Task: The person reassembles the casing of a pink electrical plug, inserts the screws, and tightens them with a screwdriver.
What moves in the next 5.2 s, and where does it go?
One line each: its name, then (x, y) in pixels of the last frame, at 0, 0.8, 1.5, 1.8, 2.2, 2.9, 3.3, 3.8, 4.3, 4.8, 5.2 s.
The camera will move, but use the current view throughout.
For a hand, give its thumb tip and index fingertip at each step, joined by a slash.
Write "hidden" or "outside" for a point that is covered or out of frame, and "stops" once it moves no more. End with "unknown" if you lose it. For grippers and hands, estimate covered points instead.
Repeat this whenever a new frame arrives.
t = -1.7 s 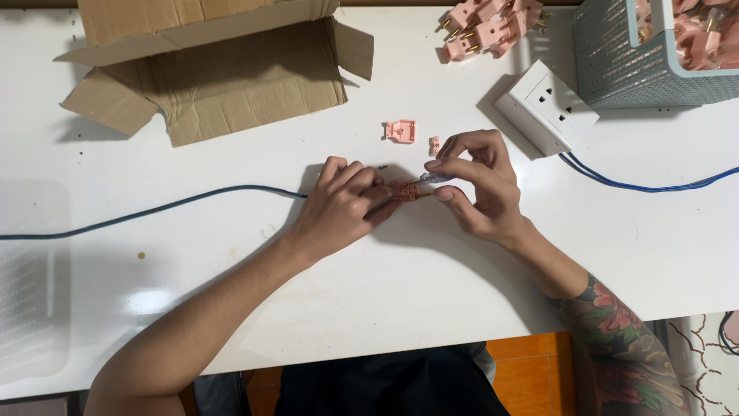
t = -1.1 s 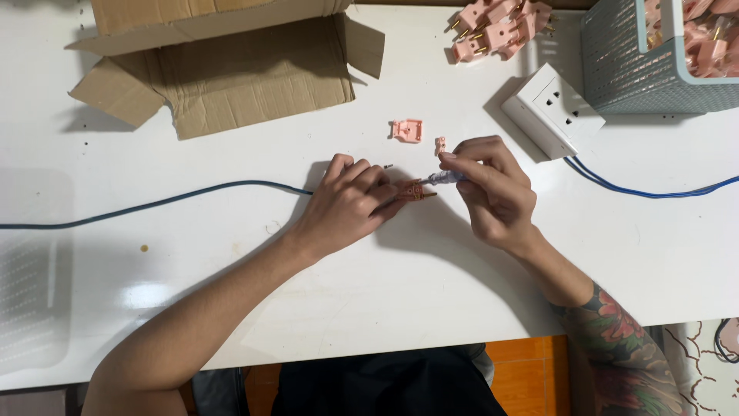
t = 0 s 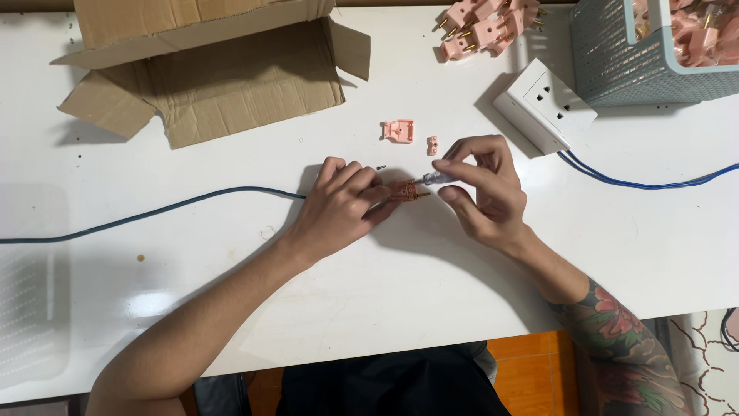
clear-handled screwdriver: (439, 178) (440, 174) (440, 176) (440, 174) (439, 176) (448, 185) (444, 187) (440, 194) stops
right hand: (444, 186)/(437, 161) (457, 177)/(445, 151) (447, 183)/(445, 152) (450, 180)/(444, 150) (449, 181)/(445, 157) (450, 188)/(456, 166) (446, 193)/(451, 174) (442, 194)/(438, 175) (448, 199)/(437, 176) (447, 204)/(436, 182) (458, 199)/(439, 179)

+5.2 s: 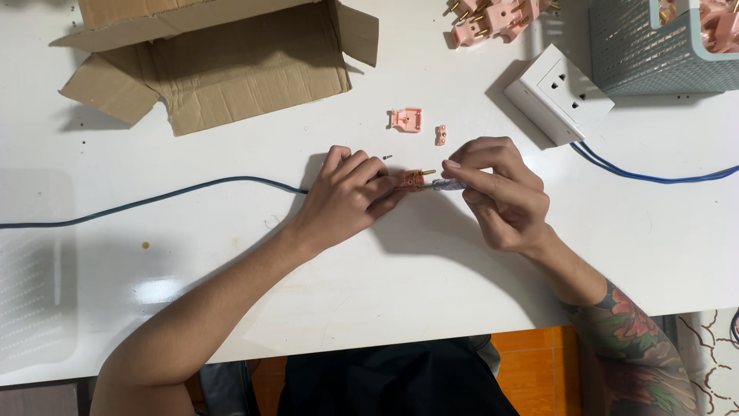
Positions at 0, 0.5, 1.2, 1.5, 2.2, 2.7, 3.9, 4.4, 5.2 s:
clear-handled screwdriver: (448, 185) (446, 185) (450, 180) (450, 184) (451, 178) (452, 181) (455, 180) (453, 180) (491, 133)
right hand: (466, 189)/(448, 169) (457, 191)/(449, 171) (466, 187)/(453, 165) (465, 188)/(454, 167) (469, 182)/(456, 158) (465, 184)/(452, 165) (470, 183)/(454, 161) (469, 181)/(456, 168) (512, 126)/(519, 97)

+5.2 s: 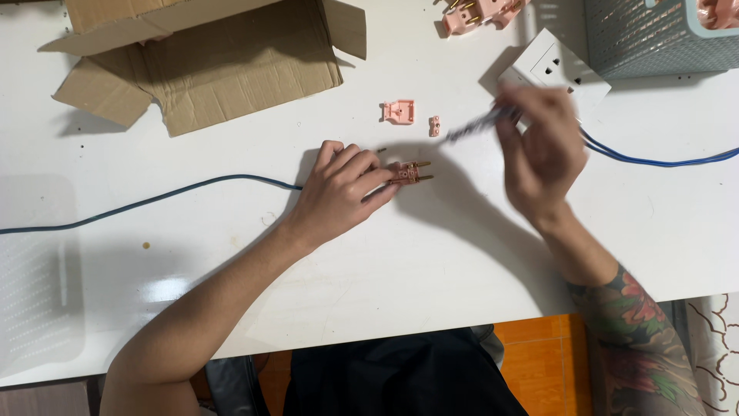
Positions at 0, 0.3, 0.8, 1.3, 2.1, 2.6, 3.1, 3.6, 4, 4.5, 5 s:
clear-handled screwdriver: (480, 124) (474, 73) (459, 88) stops
dark blue cable with stripped ends: (241, 177) (238, 180) (228, 187) (241, 185) (243, 189) (244, 193) (246, 171) (253, 146) stops
left hand: (399, 182)/(390, 178) (399, 182)/(395, 171) (398, 186)/(394, 162) (386, 189)/(366, 184) (373, 186)/(366, 191) (376, 189)/(367, 194) (372, 141)/(361, 140) (380, 127)/(368, 105) (417, 178)/(429, 167) (395, 145)/(403, 132) (401, 151)/(407, 142)
right hand: (500, 115)/(505, 85) (504, 88)/(501, 64) (446, 148)/(445, 113) (407, 184)/(405, 161) (415, 183)/(415, 158) (412, 176)/(410, 165) (444, 135)/(445, 126) (445, 134)/(443, 129) (425, 174)/(421, 172) (435, 152)/(433, 145) (438, 158)/(434, 149)

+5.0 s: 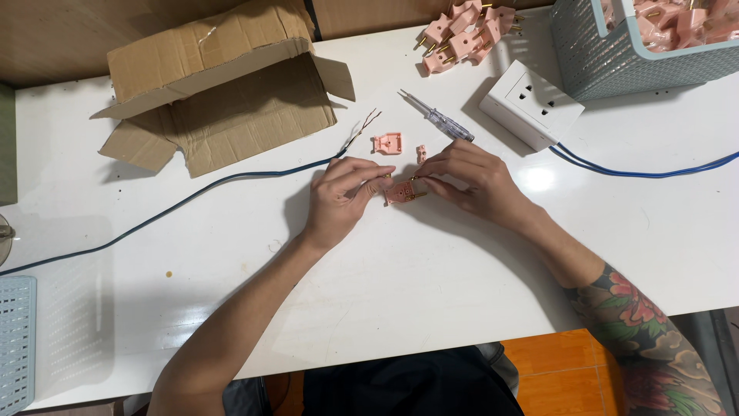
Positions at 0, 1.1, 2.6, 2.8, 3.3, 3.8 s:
brass plug pin: (413, 178) (402, 183) hidden (402, 190) (397, 182) (397, 182)
left hand: (386, 178)/(390, 170) (393, 190)/(401, 174) (395, 196)/(371, 176) (395, 196)/(372, 177) (388, 187)/(361, 172) (390, 188)/(363, 174)
right hand: (421, 182)/(416, 174) (411, 186)/(406, 182) (405, 191)/(404, 184) (405, 193)/(403, 184) (408, 200)/(403, 175) (411, 191)/(405, 180)

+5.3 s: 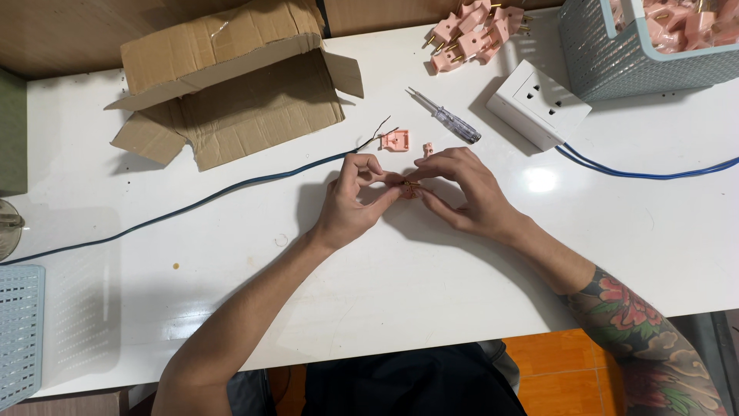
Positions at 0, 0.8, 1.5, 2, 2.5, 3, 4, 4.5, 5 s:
left hand: (400, 188)/(380, 175) (401, 182)/(375, 173) (402, 181)/(379, 172) (400, 183)/(384, 171) (406, 190)/(394, 165) (409, 202)/(406, 161) (408, 200)/(411, 174) stops
right hand: (418, 190)/(415, 166) (413, 189)/(411, 157) (413, 180)/(409, 171) (412, 183)/(407, 172) (420, 179)/(419, 173) (418, 183)/(417, 178) (428, 182)/(428, 179) (429, 181)/(431, 176) (426, 196)/(425, 185)

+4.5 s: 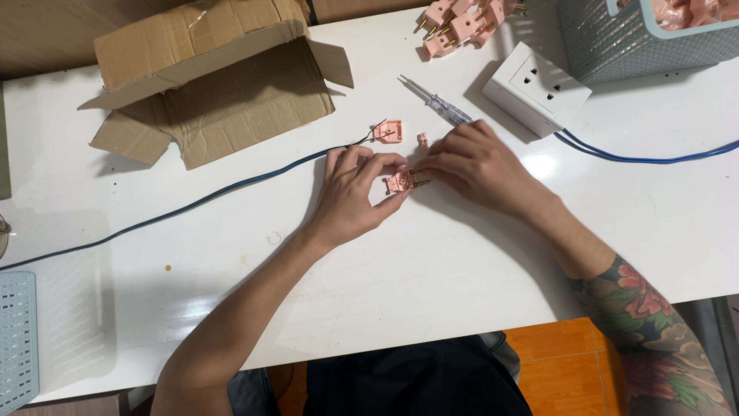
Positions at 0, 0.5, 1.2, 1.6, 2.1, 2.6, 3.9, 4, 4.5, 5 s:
clear-handled screwdriver: (439, 104) (439, 104) (439, 104) (439, 104) (439, 104) (439, 104) (439, 104) (439, 105) (445, 107) (483, 116)
small pink retaining clip: (423, 140) (423, 140) (421, 142) (416, 173) (409, 178) stops
right hand: (424, 173)/(426, 167) (421, 189)/(420, 177) (423, 152)/(424, 132) (417, 185)/(417, 161) (406, 190)/(409, 170) (408, 191)/(408, 169) (443, 134)/(443, 117) (457, 123)/(457, 102) (460, 120)/(464, 105) (500, 96)/(494, 90)

